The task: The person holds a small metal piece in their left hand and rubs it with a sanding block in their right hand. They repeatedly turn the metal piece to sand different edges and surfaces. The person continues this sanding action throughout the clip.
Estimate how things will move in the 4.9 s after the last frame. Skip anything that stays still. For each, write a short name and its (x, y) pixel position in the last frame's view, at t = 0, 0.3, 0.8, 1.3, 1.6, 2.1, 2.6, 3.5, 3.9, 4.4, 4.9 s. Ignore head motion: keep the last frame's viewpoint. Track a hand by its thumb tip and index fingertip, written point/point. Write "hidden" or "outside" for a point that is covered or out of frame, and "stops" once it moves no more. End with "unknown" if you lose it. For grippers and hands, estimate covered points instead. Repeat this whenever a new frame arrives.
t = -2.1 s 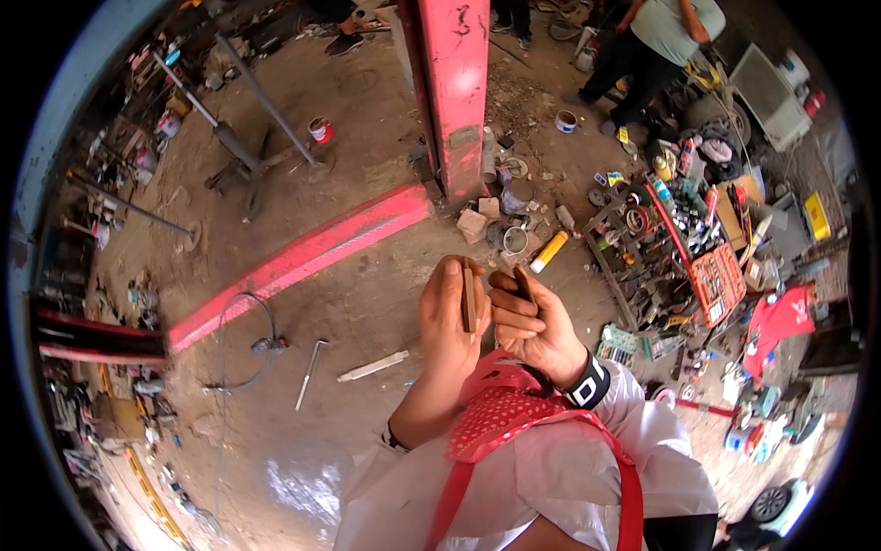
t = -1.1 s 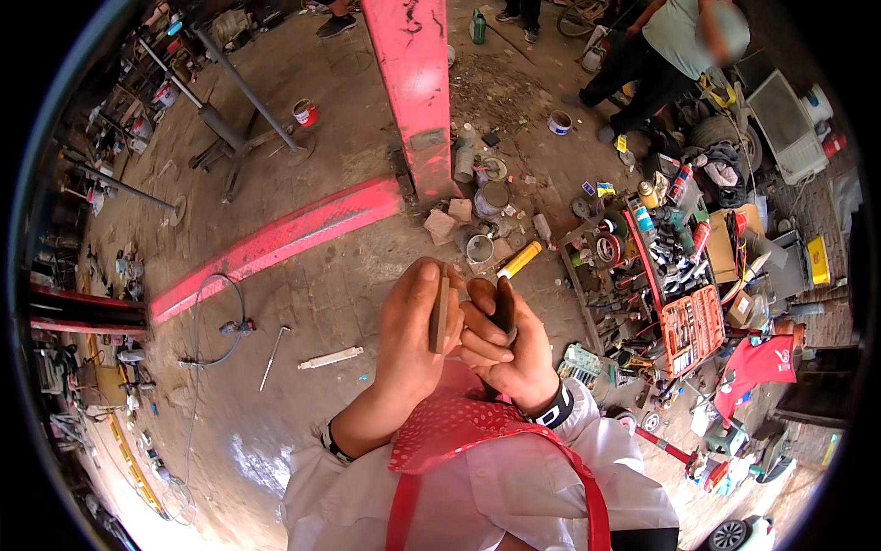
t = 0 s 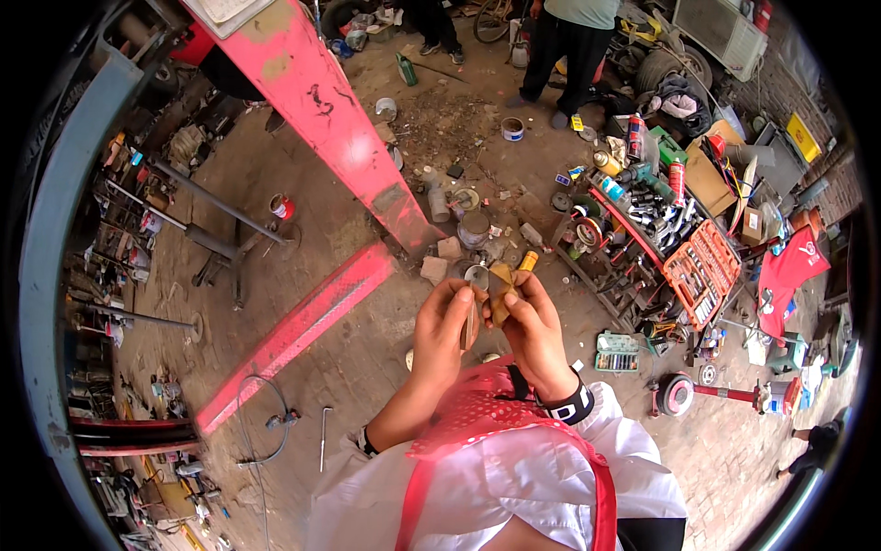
small rusty metal brake pad: (469, 322) (448, 315) (414, 310) (415, 301) (417, 300) (398, 298) (394, 299) (403, 297) (410, 302) (414, 303) (404, 300)
folded piece of sandpaper: (501, 292) (481, 293) (458, 302) (442, 304) (446, 304) (436, 312) (436, 296) (435, 301) (442, 306) (445, 305) (440, 310)
left hand: (462, 290)/(477, 298) (434, 281)/(452, 287) (400, 279)/(415, 283) (398, 267)/(410, 271) (395, 267)/(410, 272) (375, 280)/(387, 276) (366, 273)/(381, 268) (373, 264)/(388, 268) (383, 272)/(393, 274) (387, 273)/(399, 276) (379, 275)/(395, 277)
right hand: (509, 297)/(502, 280) (471, 314)/(479, 293) (448, 308)/(444, 295) (427, 309)/(428, 308) (428, 312)/(434, 310) (413, 321)/(421, 318) (421, 295)/(418, 296) (423, 303)/(409, 307) (423, 308)/(415, 313) (427, 308)/(417, 312) (421, 313)/(417, 312)

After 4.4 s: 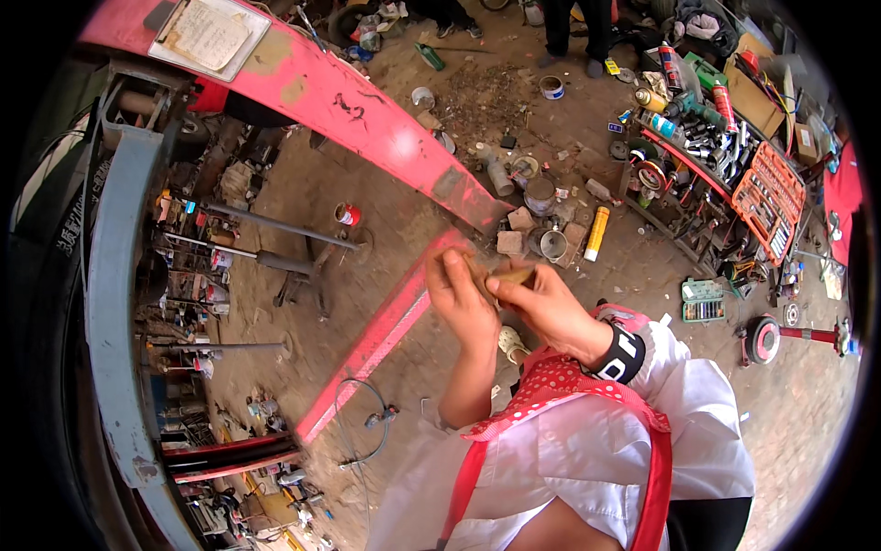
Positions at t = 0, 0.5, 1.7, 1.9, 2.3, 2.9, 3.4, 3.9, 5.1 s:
folded piece of sandpaper: (511, 277) (506, 283) (508, 281) (510, 286) (506, 290) (504, 276) (501, 279) (495, 287) (488, 277)
right hand: (492, 284)/(484, 289) (486, 290)/(484, 289) (490, 286)/(489, 282) (490, 291)/(491, 290) (487, 296)/(488, 293) (486, 284)/(489, 282) (487, 284)/(494, 282) (485, 296)/(491, 292) (495, 267)/(496, 255)

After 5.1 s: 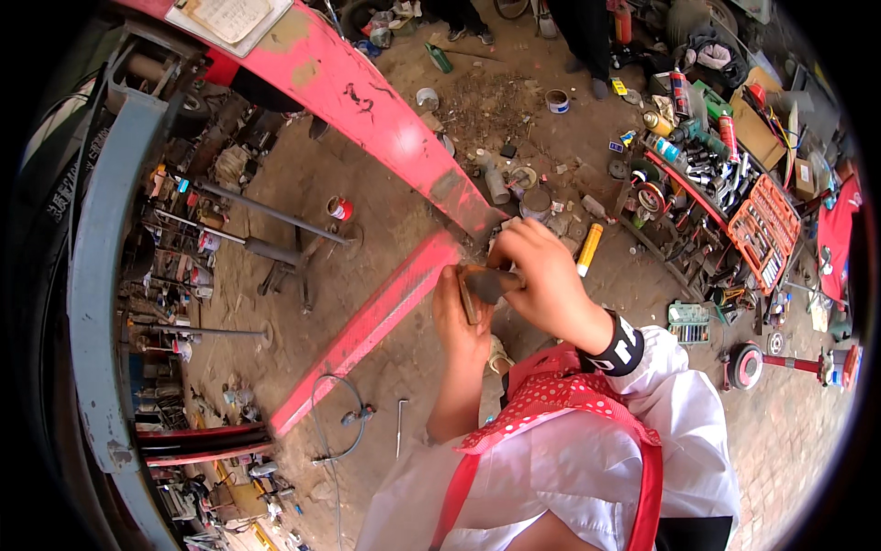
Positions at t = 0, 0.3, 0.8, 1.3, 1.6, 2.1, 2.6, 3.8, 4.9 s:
small rusty metal brake pad: (467, 296) (462, 301) (455, 310) (497, 278) (483, 278) (503, 276) (507, 265) (480, 281) (485, 290)
folded piece of sandpaper: (493, 284) (465, 310) (353, 407) (530, 212) (536, 250) (525, 276) (535, 271) (512, 300) (520, 297)
left hand: (443, 272)/(465, 271) (431, 278)/(453, 278) (444, 274)/(470, 283) (474, 246)/(502, 247) (516, 264)/(489, 245) (506, 291)/(492, 286) (506, 292)/(507, 287) (444, 243)/(484, 225) (466, 265)/(499, 242)
right hand: (500, 274)/(503, 262) (454, 371)/(446, 341) (446, 408)/(420, 426) (527, 221)/(530, 212) (520, 258)/(517, 239) (519, 298)/(502, 233) (535, 278)/(523, 238) (520, 295)/(515, 295) (522, 291)/(521, 293)

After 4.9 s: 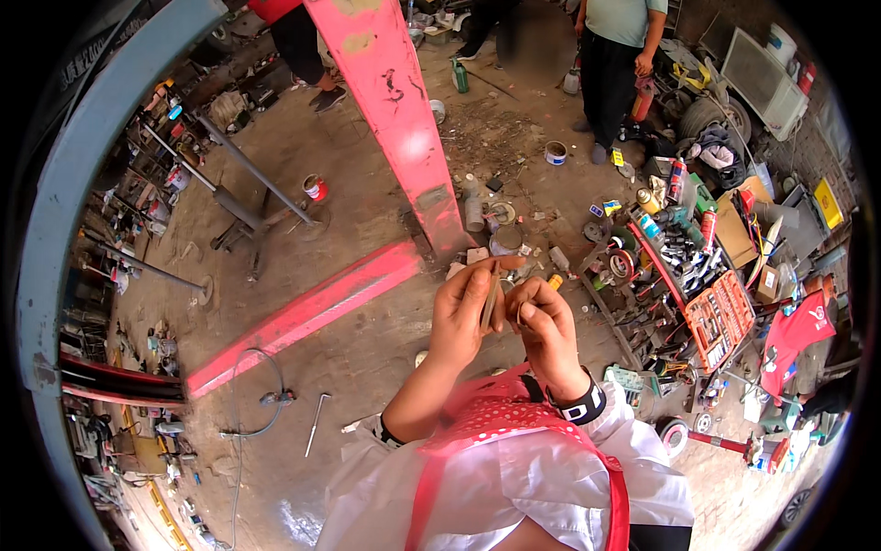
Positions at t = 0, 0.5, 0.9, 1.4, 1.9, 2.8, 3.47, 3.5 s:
small rusty metal brake pad: (491, 299) (487, 306) (482, 306) (491, 306) (499, 309) (497, 290) (544, 284) (546, 283)
folded piece of sandpaper: (520, 314) (550, 312) (505, 313) (508, 313) (519, 316) (521, 302) (560, 281) (562, 280)
left hand: (484, 271)/(514, 260) (467, 271)/(502, 249) (433, 276)/(495, 256) (472, 277)/(495, 258) (483, 288)/(505, 269) (480, 283)/(494, 266) (552, 288)/(550, 266) (555, 291)/(551, 269)
right hand: (526, 308)/(520, 311) (552, 287)/(542, 309) (496, 317)/(502, 320) (500, 315)/(509, 320) (500, 315)/(516, 318) (502, 303)/(512, 306) (560, 283)/(558, 288) (563, 282)/(562, 285)

